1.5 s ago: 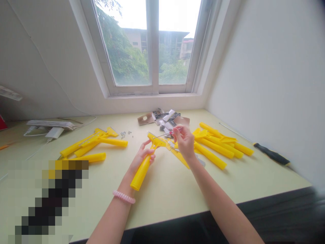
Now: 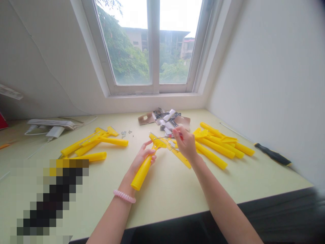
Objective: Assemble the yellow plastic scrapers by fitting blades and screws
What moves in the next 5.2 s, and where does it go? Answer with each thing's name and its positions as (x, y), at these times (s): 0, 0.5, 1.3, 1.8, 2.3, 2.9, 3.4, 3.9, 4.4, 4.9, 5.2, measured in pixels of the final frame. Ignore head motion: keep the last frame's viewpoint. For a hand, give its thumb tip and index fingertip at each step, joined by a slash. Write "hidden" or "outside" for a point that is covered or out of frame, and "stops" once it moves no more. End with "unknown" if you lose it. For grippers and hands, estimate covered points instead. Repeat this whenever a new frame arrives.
right hand: (175, 132)/(173, 133) (174, 133)/(174, 132) (174, 131)/(176, 131) (174, 133)/(174, 133) (174, 134)/(173, 133) (172, 133)/(174, 136) (174, 134)/(171, 133) (173, 132)/(177, 140) (171, 133)/(172, 135) stops

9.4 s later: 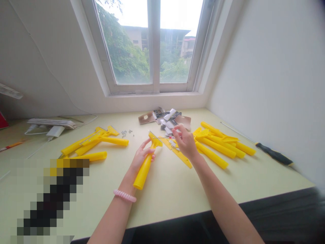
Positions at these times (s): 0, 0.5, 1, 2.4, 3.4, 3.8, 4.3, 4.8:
yellow plastic scraper: (146, 163) (147, 163) (147, 162) (147, 163) (148, 163) (148, 164) (136, 155) (133, 155)
small screwdriver: (169, 138) (168, 138) (167, 139) (167, 139) (169, 139) (167, 138) (169, 130) (132, 129)
left hand: (155, 149)/(152, 137) (156, 150)/(153, 138) (155, 150)/(152, 137) (156, 150)/(152, 138) (157, 151)/(153, 137) (157, 152)/(154, 138) (136, 142)/(124, 136) (130, 143)/(117, 140)
right hand: (174, 132)/(173, 132) (172, 133)/(173, 134) (171, 135)/(170, 135) (169, 138)/(169, 139) (169, 140)/(171, 139) (170, 139)/(169, 139) (168, 130)/(165, 131) (134, 135)/(134, 134)

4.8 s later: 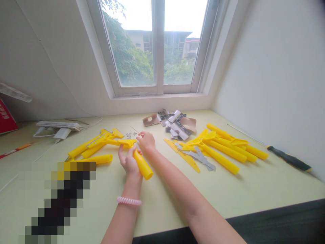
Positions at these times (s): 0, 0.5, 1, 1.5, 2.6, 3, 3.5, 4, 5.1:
yellow plastic scraper: (139, 159) (141, 160) (152, 165) (152, 167) (152, 165) (152, 166) stops
small screwdriver: (137, 131) (139, 134) (174, 134) (176, 138) (182, 140) (182, 140) (180, 140) (180, 141) (182, 140)
left hand: (136, 146)/(123, 143) (139, 146)/(127, 141) (159, 151)/(154, 139) (161, 152)/(158, 139) (159, 150)/(153, 139) (160, 151)/(155, 139) (161, 152)/(155, 139) stops
right hand: (138, 138)/(139, 136) (142, 137)/(142, 139) (167, 138)/(168, 142) (170, 143)/(171, 146) (186, 139)/(188, 140) (188, 136)/(186, 138) (185, 137)/(184, 140) (185, 137)/(184, 140) (188, 136)/(188, 137)

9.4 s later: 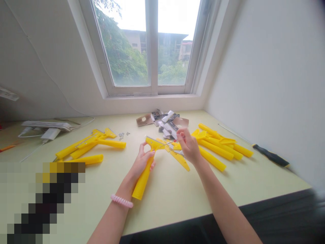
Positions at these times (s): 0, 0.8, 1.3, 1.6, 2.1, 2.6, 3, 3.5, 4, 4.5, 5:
right hand: (179, 136)/(177, 135) (178, 137)/(176, 136) (175, 140)/(175, 141) (175, 139)/(174, 140) (172, 141)/(172, 141) (174, 139)/(172, 137) (173, 141)/(174, 142) stops

